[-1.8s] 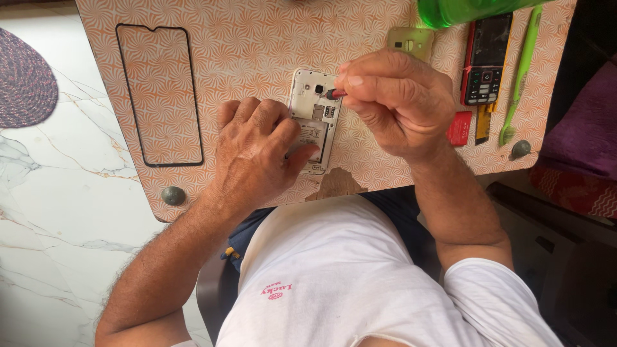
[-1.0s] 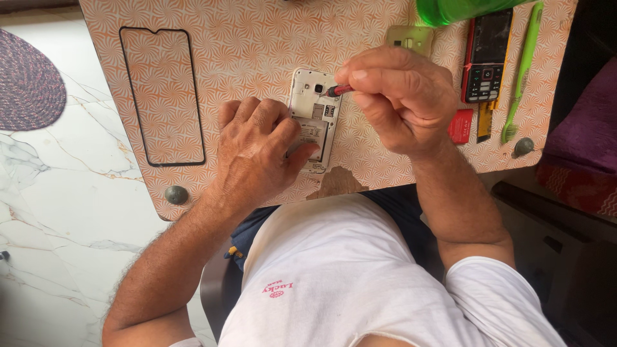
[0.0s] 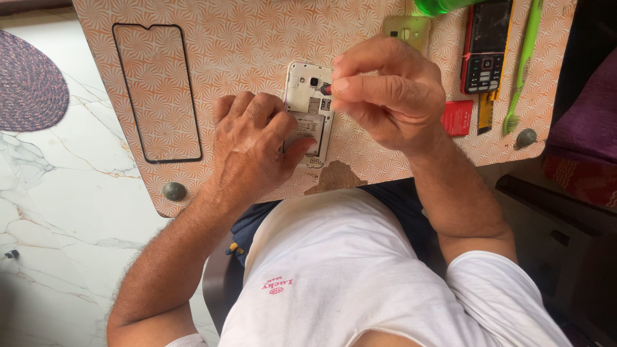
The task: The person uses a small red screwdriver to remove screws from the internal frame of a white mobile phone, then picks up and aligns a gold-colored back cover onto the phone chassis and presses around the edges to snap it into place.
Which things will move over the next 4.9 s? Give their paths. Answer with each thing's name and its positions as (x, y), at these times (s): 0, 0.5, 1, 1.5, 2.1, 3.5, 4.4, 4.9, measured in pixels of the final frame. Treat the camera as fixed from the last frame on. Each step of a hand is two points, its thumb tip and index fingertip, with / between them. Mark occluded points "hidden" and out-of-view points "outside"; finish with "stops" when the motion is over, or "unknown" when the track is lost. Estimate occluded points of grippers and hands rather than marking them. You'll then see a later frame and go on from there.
small red screwdriver: (328, 90) (329, 90) (329, 90) (332, 88) (332, 94) (354, 89) (406, 80) (458, 74)
white mobile phone: (308, 115) (308, 117) (310, 116) (312, 116) (312, 119) (326, 139) stops
left hand: (310, 144)/(291, 131) (310, 144)/(291, 131) (311, 145)/(292, 130) (312, 143)/(293, 128) (311, 145)/(291, 131) (290, 120)/(284, 89) (325, 92)/(342, 79) (315, 71)/(327, 76)
right hand: (335, 103)/(341, 88) (338, 94)/(339, 84) (336, 93)/(338, 81) (339, 90)/(337, 79) (335, 113)/(340, 96) (345, 94)/(354, 79) (413, 67)/(437, 43) (468, 66)/(500, 42)

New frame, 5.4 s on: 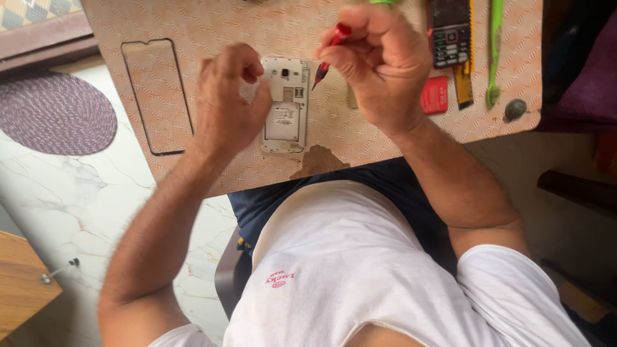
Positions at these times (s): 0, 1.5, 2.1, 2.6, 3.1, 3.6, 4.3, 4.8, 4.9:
small red screwdriver: (330, 54) (307, 25) (303, 27) (301, 27) (310, 25) (262, 31) (297, 44) (292, 50) (291, 50)
white mobile phone: (285, 106) (265, 80) (272, 81) (271, 81) (270, 82) (261, 86) (263, 94) stops
left hand: (264, 83)/(256, 69) (280, 109)/(242, 104) (279, 114)/(242, 110) (279, 112)/(242, 109) (280, 111)/(243, 106) (275, 112)/(239, 107) (279, 114)/(244, 108) stops
right hand: (332, 54)/(342, 24) (312, 22)/outside (312, 29)/outside (308, 29)/(325, 1) (321, 23)/outside (270, 32)/(287, 9) (305, 39)/(329, 18) (300, 45)/(320, 27) (299, 47)/(320, 28)

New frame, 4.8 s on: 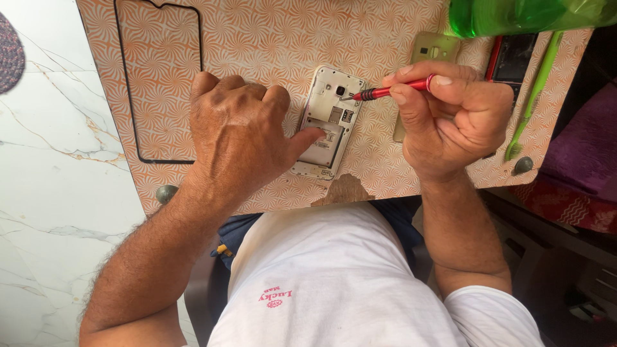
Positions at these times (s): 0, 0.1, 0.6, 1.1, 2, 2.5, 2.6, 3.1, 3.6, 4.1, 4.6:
small red screwdriver: (390, 92) (391, 92) (391, 92) (385, 97) (372, 114) (378, 108) (388, 100) (418, 107) (440, 121) (471, 129) (484, 132)
white mobile phone: (329, 123) (329, 123) (328, 122) (328, 122) (328, 122) (330, 124) (330, 124) (344, 148) stops
left hand: (320, 138)/(278, 115) (320, 137)/(279, 114) (321, 138)/(278, 113) (320, 137)/(276, 114) (319, 136)/(277, 114) (320, 135)/(274, 112) (319, 134)/(275, 114) (336, 99)/(345, 77) (341, 88)/(373, 71) (345, 92)/(354, 91) (332, 74)/(339, 78)
right hand: (404, 90)/(444, 85) (404, 94)/(446, 87) (405, 91)/(449, 87) (391, 100)/(399, 96) (369, 134)/(387, 123) (375, 117)/(403, 105) (386, 105)/(416, 80) (413, 110)/(457, 89) (430, 124)/(475, 105) (467, 131)/(514, 117) (480, 134)/(534, 118)

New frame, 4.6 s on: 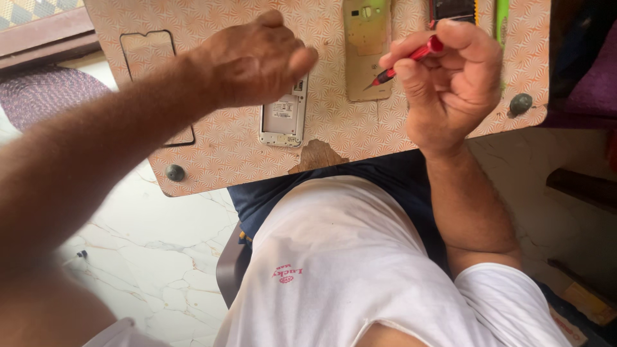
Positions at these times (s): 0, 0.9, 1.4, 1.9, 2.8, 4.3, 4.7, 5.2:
small red screwdriver: (405, 64) (307, 87) (312, 89) (316, 67) (295, 81) (331, 101) (314, 85) (321, 70)
white mobile phone: (283, 108) (271, 95) (276, 83) (277, 80) (267, 66) (237, 92) (251, 97) (264, 98)
left hand: (290, 64)/(292, 65) (256, 106)/(232, 75) (270, 99)/(248, 81) (277, 107)/(257, 92) (244, 103)/(234, 103) (211, 67)/(261, 55) (241, 85)/(278, 82) (253, 75)/(266, 62)
right hand: (406, 68)/(443, 33) (283, 104)/(298, 48) (297, 98)/(302, 61) (301, 90)/(301, 68) (285, 100)/(290, 65) (322, 92)/(317, 85) (296, 88)/(295, 76) (308, 72)/(305, 63)

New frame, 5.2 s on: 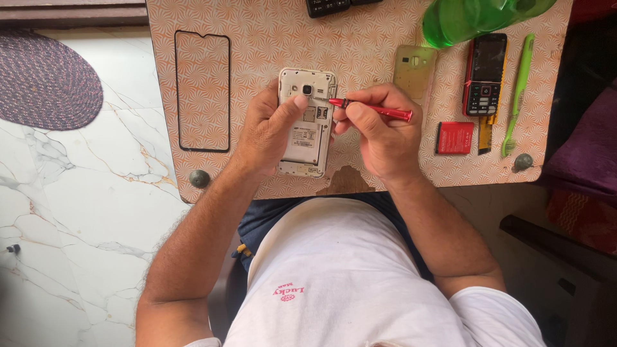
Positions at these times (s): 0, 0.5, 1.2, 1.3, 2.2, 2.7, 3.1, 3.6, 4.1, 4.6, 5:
small red screwdriver: (369, 108) (370, 105) (399, 100) (400, 102) (529, 117) (368, 116) (329, 120) (337, 128) (439, 131) (408, 123) (432, 81)
white mobile phone: (307, 122) (309, 120) (314, 118) (314, 117) (304, 113) (304, 113) (298, 108) (287, 101) (309, 84) stops
gold phone back cover: (413, 82) (413, 82) (413, 82) (413, 82) (413, 82) (413, 82) (413, 82) (413, 82) (413, 82) (399, 80) (404, 54)
left hand: (300, 99)/(309, 89) (300, 102)/(310, 79) (315, 101)/(294, 84) (313, 107)/(288, 90) (397, 108)/(409, 98) (289, 124)/(257, 87) (289, 120)/(259, 77) (283, 89)/(278, 74) (302, 71)/(298, 54) (303, 76)/(302, 57) (306, 71)/(304, 54)
right hand: (357, 107)/(355, 99) (357, 106)/(355, 98) (394, 99)/(390, 92) (394, 100)/(389, 93) (515, 111)/(511, 109) (359, 129)/(351, 140) (326, 134)/(321, 136) (331, 149)/(339, 143) (425, 130)/(437, 112) (402, 131)/(407, 108) (421, 89)/(437, 76)

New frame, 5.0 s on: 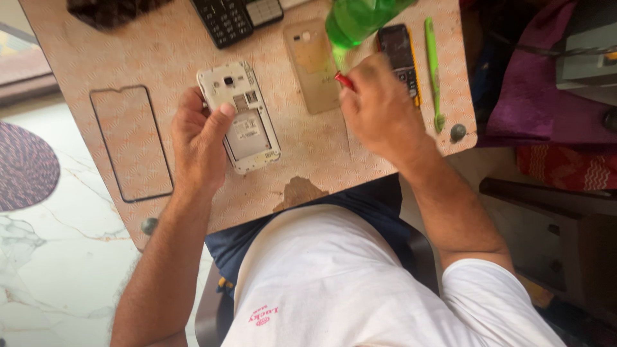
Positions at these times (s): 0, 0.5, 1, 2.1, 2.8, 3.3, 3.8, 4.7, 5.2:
small red screwdriver: (346, 83) (349, 110) (342, 104) stops
white mobile phone: (239, 118) (241, 122) (240, 113) (242, 108) (246, 113) (250, 112) stops
left hand: (228, 106)/(225, 90) (221, 125)/(224, 96) (216, 114)/(221, 92) (226, 111)/(227, 87) (227, 115)/(228, 91) (226, 121)/(230, 94) (213, 118)/(237, 99) (203, 110)/(230, 96) (213, 115)/(232, 97)
right hand: (341, 92)/(350, 77) (344, 98)/(351, 66) (282, 156)/(270, 126) (277, 159)/(272, 132) (280, 160)/(273, 140) (285, 152)/(277, 136) (293, 146)/(277, 109) (294, 143)/(277, 95) (298, 149)/(280, 98)

